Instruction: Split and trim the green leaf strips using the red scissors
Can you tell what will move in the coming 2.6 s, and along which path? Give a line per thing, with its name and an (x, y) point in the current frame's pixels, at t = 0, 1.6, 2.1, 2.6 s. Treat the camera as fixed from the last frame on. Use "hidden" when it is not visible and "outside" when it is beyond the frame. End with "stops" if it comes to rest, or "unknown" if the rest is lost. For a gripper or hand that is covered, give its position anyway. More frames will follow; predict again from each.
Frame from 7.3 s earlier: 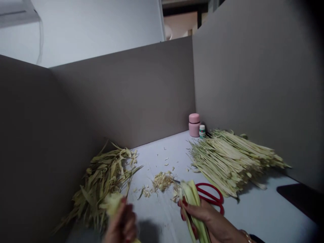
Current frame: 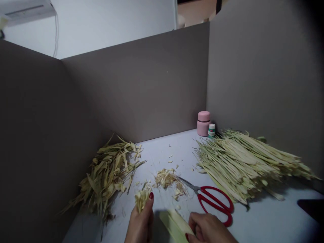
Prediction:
red-handled scissors: (208, 198) (208, 198) (204, 196) (197, 203)
small bunch of split leaf strips: (142, 202) hidden hidden (148, 207)

